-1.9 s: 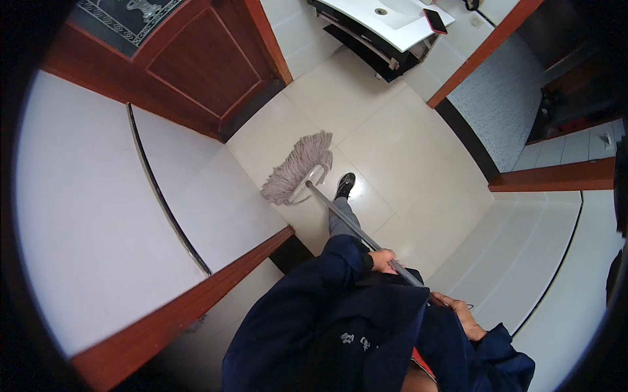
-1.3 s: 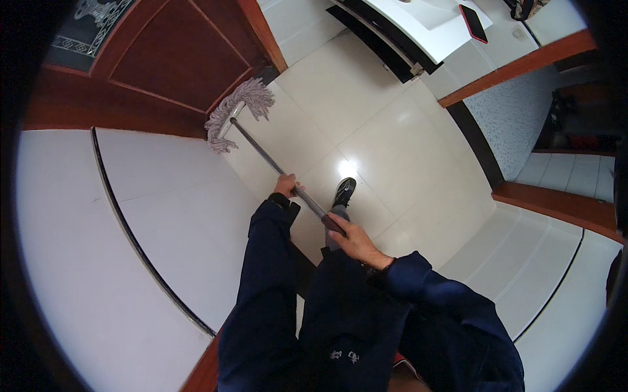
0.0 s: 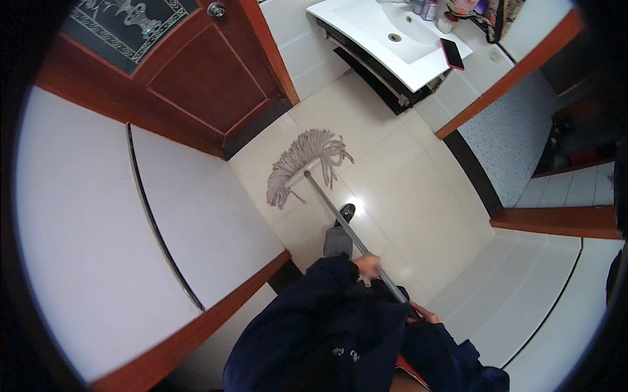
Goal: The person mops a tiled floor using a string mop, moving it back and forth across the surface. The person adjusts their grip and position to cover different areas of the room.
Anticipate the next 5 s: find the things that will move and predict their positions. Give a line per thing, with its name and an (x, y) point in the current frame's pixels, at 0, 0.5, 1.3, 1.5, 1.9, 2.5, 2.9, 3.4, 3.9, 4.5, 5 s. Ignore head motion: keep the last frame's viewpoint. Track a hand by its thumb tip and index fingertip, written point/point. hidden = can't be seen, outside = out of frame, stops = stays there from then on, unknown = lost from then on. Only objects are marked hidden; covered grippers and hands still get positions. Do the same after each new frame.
string mop with grey handle: (307, 174) (276, 113) (323, 242) (320, 238) (279, 183) (273, 164) (308, 228) (264, 181) (220, 169) (241, 218) (281, 261)
left hand: (379, 270)/(380, 266) (319, 172)/(319, 178) (402, 296)/(404, 297) (409, 292)/(411, 295) (359, 261)/(359, 254) (352, 236)/(352, 228) (401, 282)/(402, 289) (377, 228)/(380, 229) (307, 214)/(316, 218) (329, 320)/(341, 322) (360, 391)/outside
right hand: (408, 316)/(412, 299) (345, 216)/(346, 200) (436, 359)/(436, 339) (447, 356)/(444, 337) (398, 303)/(394, 280) (373, 265)/(369, 248) (430, 341)/(426, 320) (437, 295)/(428, 269) (326, 252)/(320, 235) (302, 263)/(307, 267) (333, 321)/(336, 329)

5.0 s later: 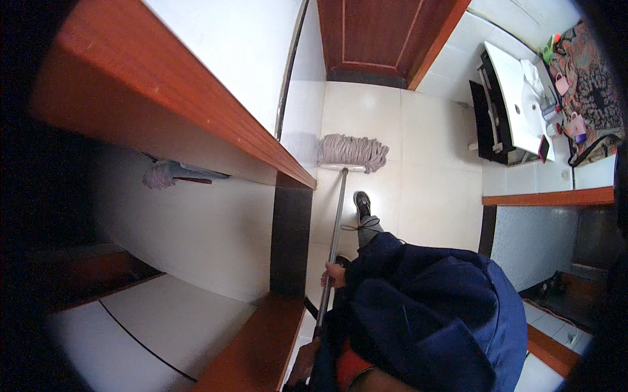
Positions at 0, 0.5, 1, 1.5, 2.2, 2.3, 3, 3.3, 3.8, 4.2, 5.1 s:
string mop with grey handle: (345, 171) (352, 81) (353, 91) (348, 176) (358, 69) (359, 68) (362, 171) (362, 178) (384, 92) (396, 91) (426, 158)
left hand: (322, 341)/(328, 351) (332, 202)/(337, 220) (341, 219)/(345, 235) (308, 344)/(308, 360) (354, 173)/(359, 188) (359, 171)/(363, 185) (315, 328)/(317, 341) (308, 341)/(309, 353) (357, 205)/(357, 223) (377, 201)/(374, 216) (333, 283)/(325, 295)
right hand: (327, 261)/(324, 271) (331, 160)/(331, 167) (334, 173)/(333, 179) (314, 269)/(312, 278) (348, 139)/(347, 146) (350, 139)/(350, 146) (320, 264)/(322, 267) (320, 271)/(320, 273) (357, 172)/(359, 174) (369, 179)/(372, 172) (350, 232)/(348, 236)

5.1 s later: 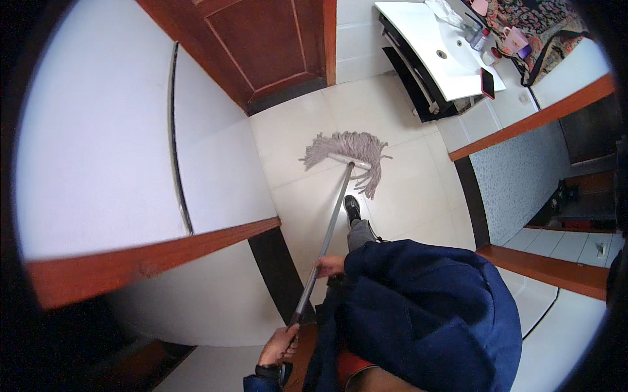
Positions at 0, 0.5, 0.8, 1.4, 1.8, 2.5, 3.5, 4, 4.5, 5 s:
string mop with grey handle: (351, 165) (382, 78) (383, 90) (363, 204) (395, 165) (431, 147) (397, 198) (412, 182) (449, 135) (418, 198)
left hand: (297, 326)/(295, 338) (370, 174)/(367, 189) (363, 208)/(360, 221) (265, 339)/(258, 350) (281, 280)/(272, 292) (354, 247)/(347, 259) (254, 303)/(244, 306) (281, 298)/(275, 304) (393, 240)/(390, 251) (305, 306)/(300, 313)
right hand: (313, 263)/(313, 267) (370, 144)/(369, 147) (365, 166)/(366, 167) (295, 278)/(295, 280) (321, 233)/(318, 237) (369, 210)/(373, 207) (305, 245)/(301, 247) (318, 246)/(318, 248) (401, 191)/(400, 193) (335, 256)/(341, 254)

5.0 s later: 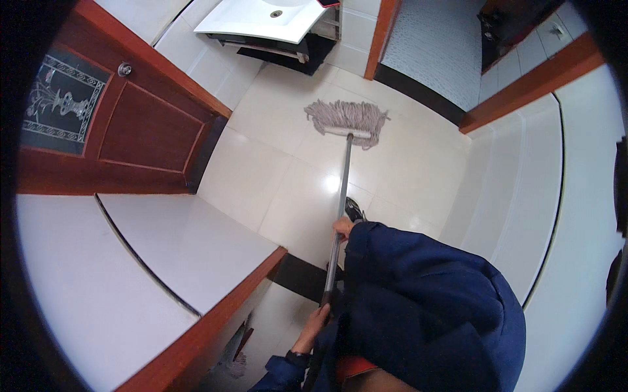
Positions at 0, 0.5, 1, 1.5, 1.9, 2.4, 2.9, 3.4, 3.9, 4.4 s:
string mop with grey handle: (350, 136) (371, 194) (412, 97) (413, 108) (367, 193) (348, 196) (371, 126) (352, 220) (378, 218) (464, 148)
left hand: (328, 305)/(332, 313) (302, 361)/(303, 369) (371, 220)/(369, 235) (369, 236)/(368, 248) (297, 352)/(297, 360) (293, 370)/(295, 379) (345, 291)/(345, 300) (301, 383)/(305, 385) (285, 391)/(286, 382) (400, 287)/(399, 288)
right hand: (336, 240)/(339, 234) (322, 283)/(323, 289) (378, 173)/(380, 177) (372, 200)/(373, 193) (307, 277)/(312, 288) (306, 289)/(306, 293) (338, 220)/(342, 218) (308, 297)/(307, 291) (303, 284)/(303, 283) (424, 217)/(419, 226)

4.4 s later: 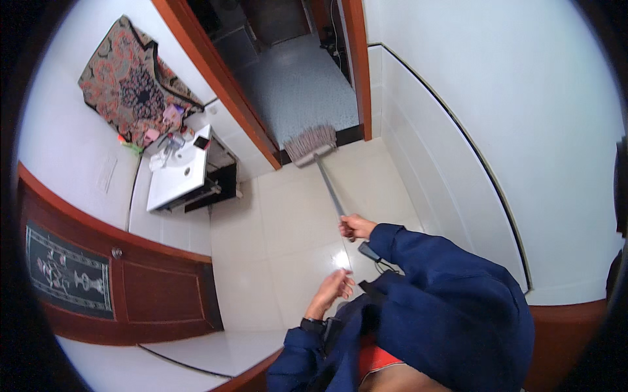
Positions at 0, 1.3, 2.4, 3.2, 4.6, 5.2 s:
string mop with grey handle: (317, 158) (387, 255) (386, 214) (375, 117) (399, 163) (393, 142)
left hand: (341, 272)/(350, 274) (393, 324)/(398, 319) (393, 289)/(396, 298) (395, 190)/(402, 200) (427, 260)/(430, 264) (384, 185)/(385, 194)
right hand: (340, 219)/(340, 227) (424, 383)/(418, 382) (410, 335)/(403, 334) (427, 229)/(426, 227) (448, 324)/(452, 307) (401, 214)/(399, 212)

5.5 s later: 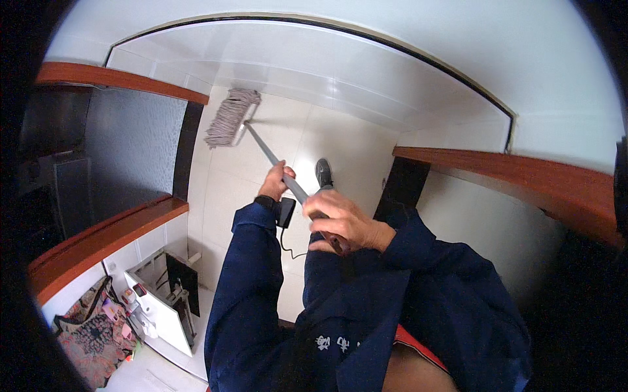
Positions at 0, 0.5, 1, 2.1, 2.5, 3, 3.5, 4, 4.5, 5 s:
string mop with grey handle: (245, 123) (407, 242) (466, 299) (285, 177) (249, 134) (196, 110) (265, 152) (306, 156) (215, 111) (208, 116)
left hand: (284, 160)/(287, 166) (419, 261)/(425, 248) (484, 324)/(489, 315) (387, 211)/(388, 213) (341, 180)/(359, 186) (261, 138)/(275, 144) (354, 175)/(371, 180) (417, 200)/(421, 202) (319, 155)/(320, 153) (303, 149)/(297, 151)
right hand: (319, 245)/(323, 229) (466, 348)/(472, 345) (520, 380)/(523, 379) (433, 257)/(427, 255) (412, 236)/(407, 226) (307, 171)/(308, 169) (433, 228)/(425, 220) (468, 241)/(464, 232) (352, 175)/(349, 172) (332, 177)/(328, 174)

